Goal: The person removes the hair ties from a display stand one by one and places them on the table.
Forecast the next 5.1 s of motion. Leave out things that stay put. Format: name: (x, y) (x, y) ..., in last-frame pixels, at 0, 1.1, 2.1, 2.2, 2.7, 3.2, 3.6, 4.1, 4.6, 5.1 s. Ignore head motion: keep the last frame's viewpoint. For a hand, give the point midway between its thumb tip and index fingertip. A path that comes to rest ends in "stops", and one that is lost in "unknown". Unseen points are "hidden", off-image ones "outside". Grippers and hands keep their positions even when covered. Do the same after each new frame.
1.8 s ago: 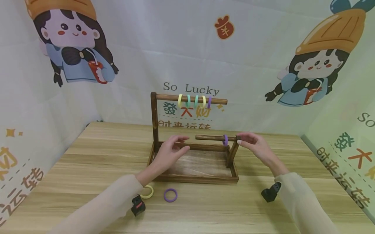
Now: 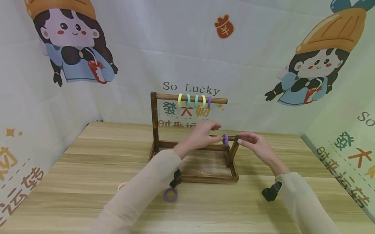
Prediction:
purple hair tie: (226, 140) (226, 139) (218, 135) (217, 135) (211, 134) (203, 133) (198, 133) (194, 133) (188, 135) (186, 142)
left hand: (215, 131) (221, 138) (214, 136) (213, 135) (209, 134) (202, 133) (198, 133) (194, 132) (188, 134) (186, 141)

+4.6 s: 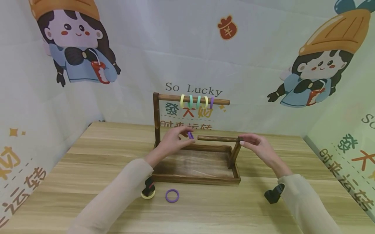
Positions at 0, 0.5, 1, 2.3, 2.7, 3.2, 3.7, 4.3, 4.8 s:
purple hair tie: (190, 136) (188, 142) (194, 157) (201, 194) (199, 197) stops
left hand: (190, 135) (188, 142) (192, 154) (199, 187) (197, 191) (196, 193) (196, 179) (172, 156) (158, 158)

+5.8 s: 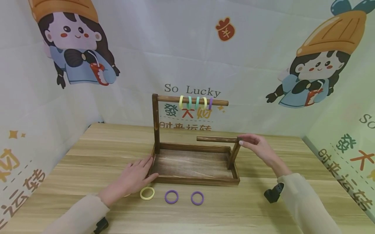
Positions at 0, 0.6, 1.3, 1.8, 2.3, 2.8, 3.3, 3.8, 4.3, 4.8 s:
purple hair tie: (211, 103) (211, 103) (211, 103) (211, 103) (210, 102) (211, 103) (217, 102) (223, 103) (232, 104) (241, 109)
right hand: (231, 137) (230, 116) (212, 101) (206, 101) (203, 104) (202, 104) (208, 104) (213, 104) (223, 104) (230, 109)

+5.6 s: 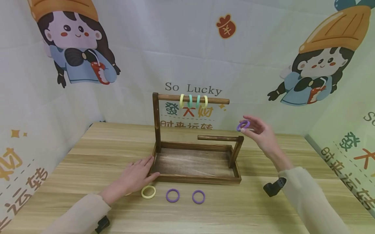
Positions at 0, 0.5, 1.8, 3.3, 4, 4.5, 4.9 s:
purple hair tie: (243, 125) (240, 137) (222, 177) (218, 196) stops
right hand: (234, 123) (231, 136) (214, 174) (212, 188) (224, 157) (231, 134) (232, 115)

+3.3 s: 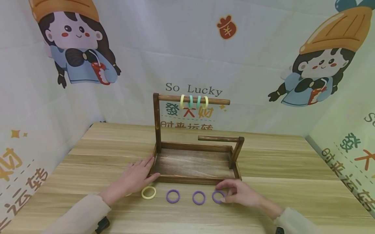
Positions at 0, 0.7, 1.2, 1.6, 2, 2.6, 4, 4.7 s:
right hand: (212, 189) (224, 158) (232, 134) (233, 116) (228, 102) (210, 98) (198, 103) (204, 102)

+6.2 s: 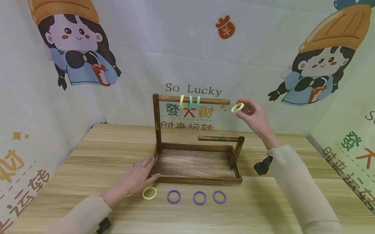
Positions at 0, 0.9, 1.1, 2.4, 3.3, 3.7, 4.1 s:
yellow hair tie: (237, 108) (241, 119) (241, 123) (252, 148) (248, 170) (245, 179) (241, 189)
right hand: (228, 107) (231, 119) (232, 122) (243, 145) (239, 166) (236, 174) (232, 183)

